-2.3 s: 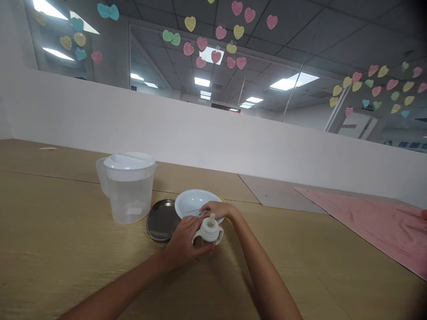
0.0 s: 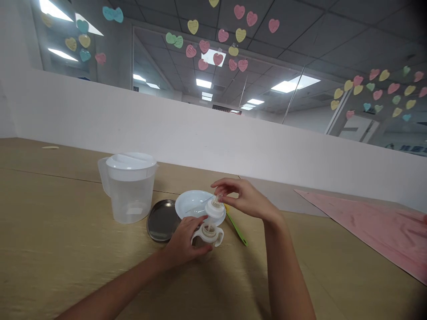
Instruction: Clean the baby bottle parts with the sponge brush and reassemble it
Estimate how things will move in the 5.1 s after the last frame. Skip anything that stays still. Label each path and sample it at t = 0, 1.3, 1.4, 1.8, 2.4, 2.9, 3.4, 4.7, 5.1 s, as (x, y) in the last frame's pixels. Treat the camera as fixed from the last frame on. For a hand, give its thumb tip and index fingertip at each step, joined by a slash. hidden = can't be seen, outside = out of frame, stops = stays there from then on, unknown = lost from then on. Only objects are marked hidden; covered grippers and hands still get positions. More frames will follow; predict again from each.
white screw collar ring: (215, 210) (200, 206) (201, 206) (214, 199) (204, 210) (198, 209) (187, 212) (189, 220) (185, 211)
clear silicone nipple: (217, 202) (205, 201) (205, 202) (218, 194) (207, 205) (200, 204) (189, 208) (193, 213) (210, 197)
left hand: (210, 247)/(208, 219) (195, 224)/(200, 217) (195, 224)/(201, 217) (195, 225)/(201, 219) (196, 224)/(204, 222) (192, 222)/(189, 204) (190, 218)/(188, 205) (192, 225)/(191, 211) (188, 217)/(186, 203)
right hand: (221, 198)/(212, 189) (202, 196)/(204, 197) (202, 196)/(205, 198) (216, 188)/(218, 190) (204, 203)/(206, 203) (198, 200)/(202, 200) (182, 214)/(189, 208) (193, 209)/(187, 210) (208, 188)/(206, 191)

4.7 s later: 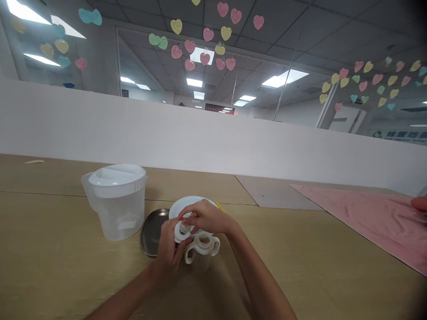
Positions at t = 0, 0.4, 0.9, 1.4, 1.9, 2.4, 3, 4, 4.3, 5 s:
white screw collar ring: (182, 232) (178, 216) (176, 228) hidden hidden hidden (175, 236) stops
clear silicone nipple: (185, 226) (201, 206) (202, 221) (203, 222) hidden hidden hidden hidden hidden hidden
yellow sponge brush with green handle: (221, 208) (221, 208) (221, 208) (221, 208) (221, 208) (221, 208) (223, 229) (212, 240) (200, 230) (148, 261)
left hand: (185, 237)/(184, 222) (181, 228)/(178, 213) (184, 224)/(183, 221) (182, 224)/(183, 220) (189, 239)/(194, 232) (204, 256)/(202, 234) stops
right hand: (183, 222)/(177, 224) (198, 198)/(197, 201) (202, 222)/(203, 224) (205, 220)/(203, 219) (204, 221)/(204, 220) (207, 218)/(203, 225) (229, 221)/(229, 221) (238, 213)/(241, 220) (225, 204)/(228, 207) (210, 209)/(204, 208)

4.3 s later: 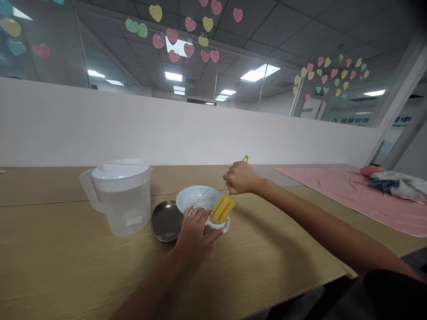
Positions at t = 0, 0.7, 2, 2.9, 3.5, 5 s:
baby bottle with white handles: (215, 228) (214, 226) (224, 228) (213, 229) stops
yellow sponge brush with green handle: (230, 196) (216, 205) (252, 203) (248, 200) (239, 199) (244, 199)
left hand: (220, 230)/(213, 215) (220, 230)/(214, 215) (227, 233)/(225, 214) (216, 227)/(209, 210) (221, 232)/(214, 215) (179, 202)/(179, 197)
right hand: (232, 184)/(235, 186) (222, 187)/(217, 187) (247, 207)/(250, 205) (253, 198)/(260, 197) (244, 205)/(250, 202) (246, 210)/(242, 204)

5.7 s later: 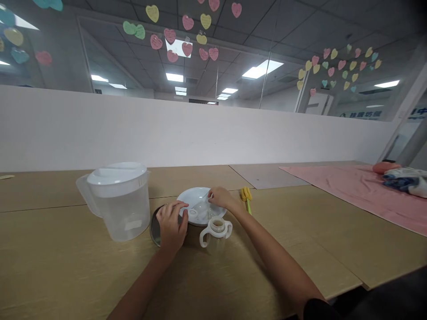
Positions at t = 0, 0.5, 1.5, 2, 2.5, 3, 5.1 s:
yellow sponge brush with green handle: (248, 200) (248, 200) (248, 200) (248, 202) (240, 176) (206, 197) (213, 192)
small translucent straw piece: hidden (207, 196) (188, 199) (182, 200) (183, 199) (182, 201) (166, 205)
left hand: (185, 211)/(188, 207) (190, 213)/(194, 211) (186, 209)/(189, 207) (184, 209)/(187, 212) (184, 208)/(187, 205) (184, 207)/(187, 204) (168, 212)/(167, 205)
right hand: (212, 200)/(209, 199) (215, 191)/(213, 192) (194, 198)/(192, 195) (247, 206)/(251, 212) (245, 190)/(243, 193) (225, 206)/(224, 210) (227, 201)/(229, 202)

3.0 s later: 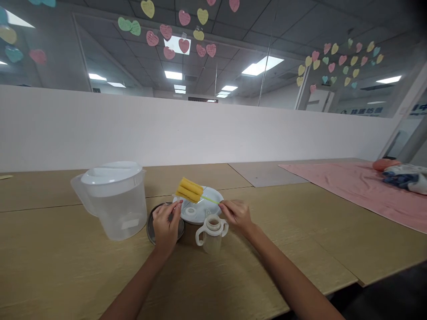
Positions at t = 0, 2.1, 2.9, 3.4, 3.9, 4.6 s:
yellow sponge brush with green handle: (202, 196) (210, 190) (217, 190) (218, 199) (208, 206) (203, 203)
clear plastic bottle cap: (198, 205) (198, 205) (198, 205) (198, 205) (186, 206) (179, 204)
small translucent straw piece: (177, 200) (163, 204) (168, 208) hidden hidden hidden
left hand: (179, 206)/(183, 203) (165, 211)/(164, 204) (170, 213)/(169, 210) (169, 211)/(168, 214) (182, 210)/(184, 205) (181, 209)/(178, 196)
right hand: (221, 204)/(220, 208) (223, 200)/(226, 201) (227, 195)/(230, 199) (228, 200)/(233, 203) (220, 207)/(223, 209) (217, 204)/(217, 205)

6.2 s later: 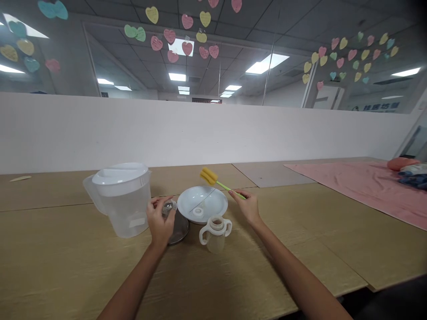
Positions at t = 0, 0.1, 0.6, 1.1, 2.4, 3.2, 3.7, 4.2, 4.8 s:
clear silicone nipple: hidden hidden hidden hidden hidden (205, 201) (203, 201) (193, 203) (187, 205)
yellow sponge brush with green handle: (218, 183) (217, 183) (217, 185) (217, 185) (204, 182) (207, 177) (206, 178) (203, 173) (212, 199)
left hand: (173, 207)/(172, 197) (171, 207)/(171, 196) (170, 207)/(165, 197) (173, 213)/(170, 199) (196, 217)/(200, 213) (193, 211)/(192, 200) (194, 212)/(193, 202) (193, 210)/(191, 202) (188, 207)/(187, 202)
right hand: (230, 192)/(230, 193) (229, 192)/(230, 193) (229, 193)/(229, 194) (228, 194)/(229, 195) (209, 196)/(204, 195) (207, 197)/(206, 198) (207, 198)/(206, 198) (210, 189)/(205, 184) (226, 206)/(222, 203)

